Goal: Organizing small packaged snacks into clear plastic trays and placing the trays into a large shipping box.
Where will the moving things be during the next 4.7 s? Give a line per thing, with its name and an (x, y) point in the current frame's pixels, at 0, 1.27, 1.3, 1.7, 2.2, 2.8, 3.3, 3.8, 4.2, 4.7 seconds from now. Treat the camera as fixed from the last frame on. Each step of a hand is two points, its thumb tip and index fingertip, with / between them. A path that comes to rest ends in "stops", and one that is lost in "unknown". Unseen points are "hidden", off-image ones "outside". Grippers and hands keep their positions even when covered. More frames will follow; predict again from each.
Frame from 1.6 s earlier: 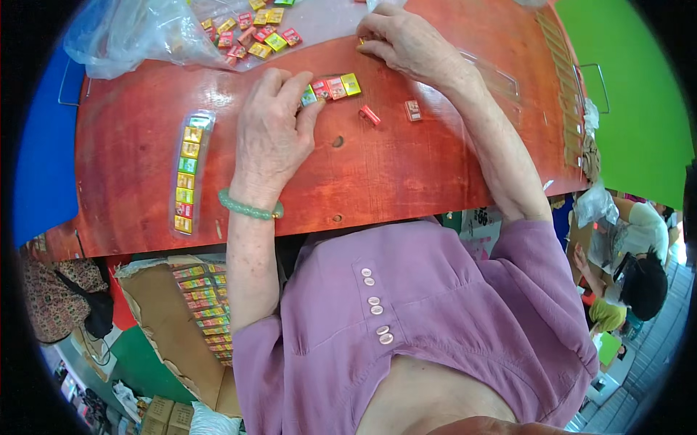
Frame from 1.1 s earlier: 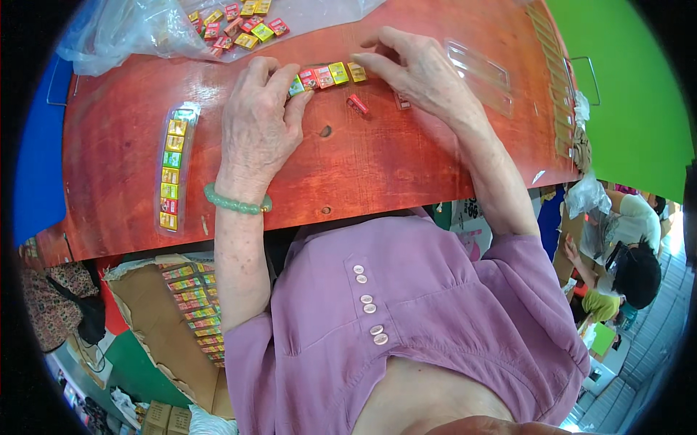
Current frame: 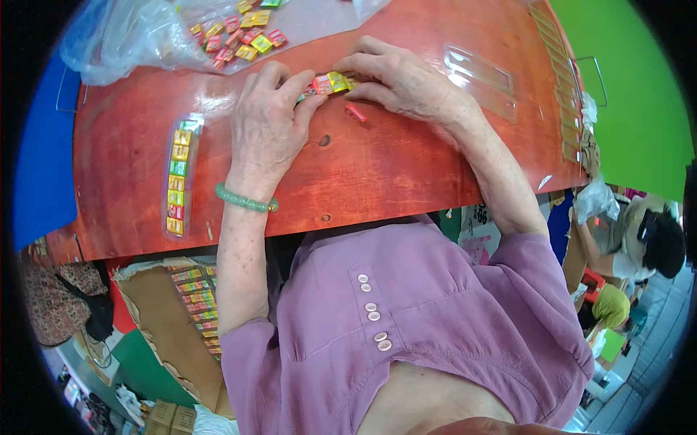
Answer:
clear plastic snack tray: (486, 98) (486, 98) (486, 98) (482, 93) (479, 94) (435, 125) (180, 166) (179, 178) stops
row of colorful snack packets: (322, 85) (471, 90) (472, 91) (473, 92) (476, 95) (444, 124) (180, 166) (179, 178) stops
yellow snack packet: (348, 82) (490, 100) (490, 101) hidden hidden hidden hidden hidden hidden hidden
handful of colorful snack packets: hidden hidden hidden hidden hidden hidden hidden hidden outside (234, 1)
left hand: (318, 99)/(311, 74) (468, 98)/(467, 78) (467, 98)/(467, 76) (457, 119)/(462, 81) (465, 117)/(468, 82) (426, 139)/(418, 114) (183, 206)/(151, 191) (271, 154)/(220, 117) (324, 128)/(286, 75) (316, 116)/(271, 70)
right hand: (350, 90)/(338, 69) (489, 109)/(494, 89) (489, 110)/(495, 89) (480, 132)/(496, 97) (481, 139)/(493, 101) (478, 147)/(475, 118) (428, 103)/(417, 76) outside outside (212, 6)/outside

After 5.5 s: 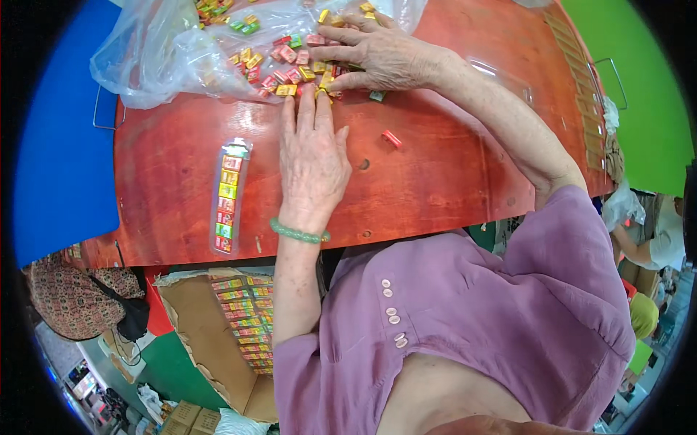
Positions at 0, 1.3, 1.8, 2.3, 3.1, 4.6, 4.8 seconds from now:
red snack packet: (391, 138) (391, 138) (391, 138) (387, 135) (383, 155) stops
handful of colorful snack packets: (332, 60) (375, 93) stops
yellow-green snack packet: hidden (338, 143) (351, 151) (358, 154) (369, 163) (378, 162) (371, 168)
left hand: (338, 130)/(318, 90) (351, 152)/(329, 127) (348, 171)/(338, 154) (358, 168)/(356, 140) (373, 174)/(364, 153) (381, 167)/(375, 146) (377, 169)/(374, 148)
right hand: (332, 88)/(309, 52) (432, 98)/(427, 76) (428, 174)/(436, 148) (393, 139)/(394, 122) (402, 164)/(389, 139) (415, 156)/(395, 127) (402, 160)/(394, 140)

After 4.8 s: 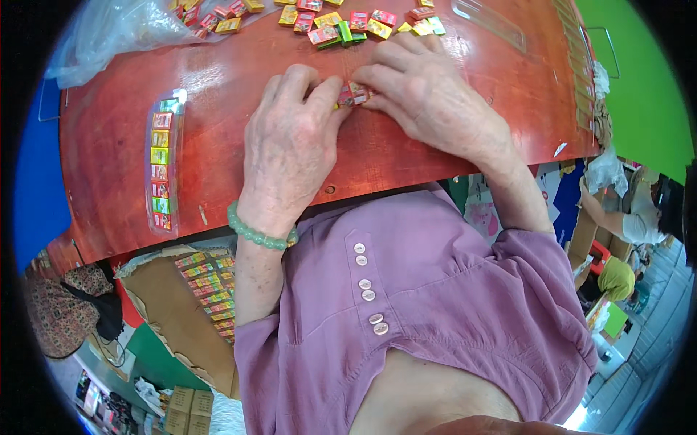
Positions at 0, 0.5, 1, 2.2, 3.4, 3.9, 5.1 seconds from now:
clear plastic snack tray: (490, 24) (490, 24) (490, 24) (490, 24) (483, 18) (479, 17) (251, 165)
red snack packet: (345, 96) (327, 123) (331, 121) (332, 130) (471, 15) hidden hidden
yellow-green snack packet: (332, 109) (312, 128) (314, 125) (322, 135) (463, 12) hidden hidden
pink snack packet: (407, 112) (407, 112) (407, 112) hidden (504, 31) hidden hidden
yellow snack packet: hidden (403, 61) (417, 73) (387, 113) (511, 36) hidden hidden
left hand: (339, 110)/(336, 84) (320, 142)/(316, 103) (319, 144)/(311, 100) (326, 140)/(329, 111) (461, 32)/(462, 5) (462, 31)/outside (270, 189)/(241, 162)
right hand: (371, 99)/(361, 76) (409, 109)/(404, 76) (417, 84)/(409, 61) (357, 142)/(360, 115) (496, 46)/(504, 20) (493, 65)/(506, 34) (231, 121)/(207, 104)

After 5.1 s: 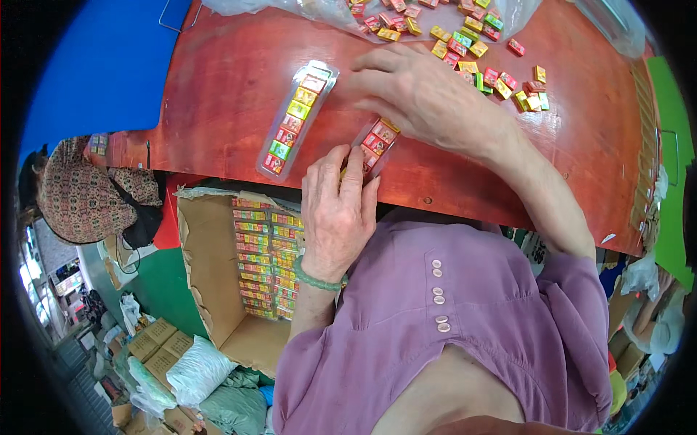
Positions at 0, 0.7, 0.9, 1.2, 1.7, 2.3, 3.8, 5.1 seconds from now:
clear tray filled with snacks: hidden hidden hidden hidden hidden (302, 132) (238, 242) hidden
clear plastic snack tray: (294, 120) (294, 120) (294, 120) (295, 121) (297, 124) (299, 127) (227, 232) hidden
clear plastic snack tray: (368, 156) (365, 155) (378, 160) (290, 122) (291, 118) (287, 124) (208, 242) (236, 257)
row of colorful snack packets: (294, 120) (294, 120) (294, 120) (295, 121) (297, 124) (299, 127) (227, 232) hidden
yellow-green snack packet: hidden hidden hidden (275, 168) (280, 136) hidden hidden hidden
left hand: (372, 182)/(360, 150) (349, 184)/(349, 173) (356, 192)/(356, 181) (292, 162)/(285, 150) (304, 135)/(275, 108) (301, 156)/(254, 121) (231, 254)/(217, 237) (236, 253)/(230, 234)
right hand: (368, 114)/(353, 91) (288, 139)/(275, 129) (310, 104)/(282, 87) (316, 68)/(312, 47) (332, 115)/(297, 98) (330, 118)/(309, 96) (250, 246)/(241, 217) (273, 246)/(239, 228)

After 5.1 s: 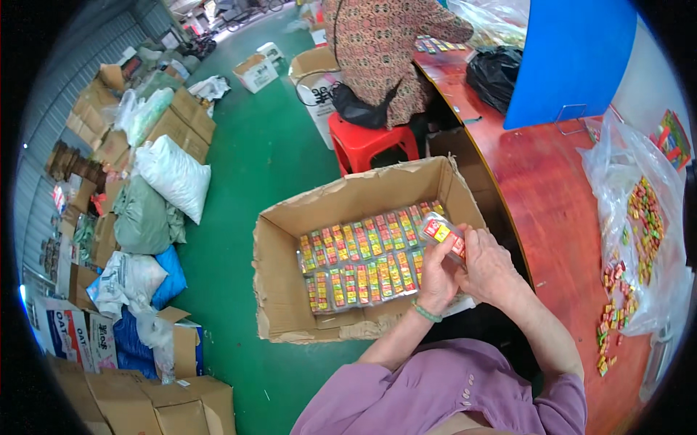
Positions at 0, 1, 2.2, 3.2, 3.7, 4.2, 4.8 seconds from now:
clear plastic snack tray: (449, 238) (447, 258) (390, 260) (305, 295) stops
left hand: (448, 237)/(456, 225) (429, 241)/(420, 215) (389, 259)/(389, 252) (309, 291)/(309, 286) (309, 293)/(310, 289) (313, 293)/(311, 293) (310, 289)/(302, 282)
right hand: (462, 267)/(467, 234) (441, 272)/(436, 255) (382, 277)/(388, 264) (393, 287)/(395, 281) (394, 296)/(396, 288) stops

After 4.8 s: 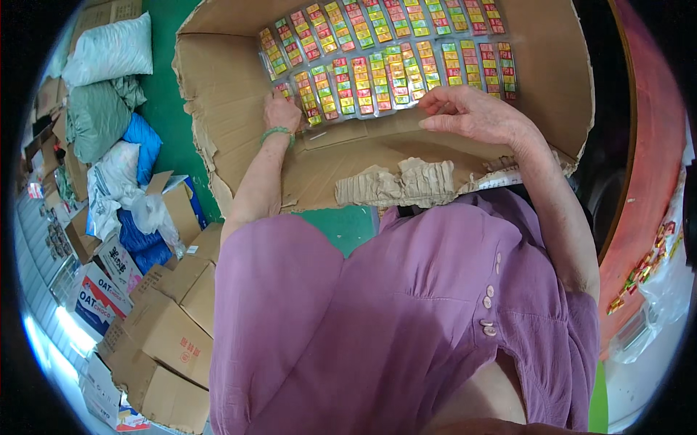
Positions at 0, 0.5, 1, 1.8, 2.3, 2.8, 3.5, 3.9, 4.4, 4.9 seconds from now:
left hand: (290, 99)/(278, 91) (313, 85)/(284, 75) (310, 84)/(280, 75) (320, 75)/(282, 75) (284, 55)/(265, 55) (291, 60)/(273, 55) (289, 61)/(272, 56) (300, 49)/(276, 49) (297, 41)/(281, 49) (299, 38)/(280, 54)
right hand: (422, 125)/(423, 107) (424, 127)/(425, 106) (427, 129)/(430, 106) (429, 132)/(430, 108) (435, 133)/(435, 111) (440, 129)/(441, 107) (455, 126)/(452, 105) (465, 106)/(464, 97) (471, 114)/(472, 103) (467, 119)/(465, 106)

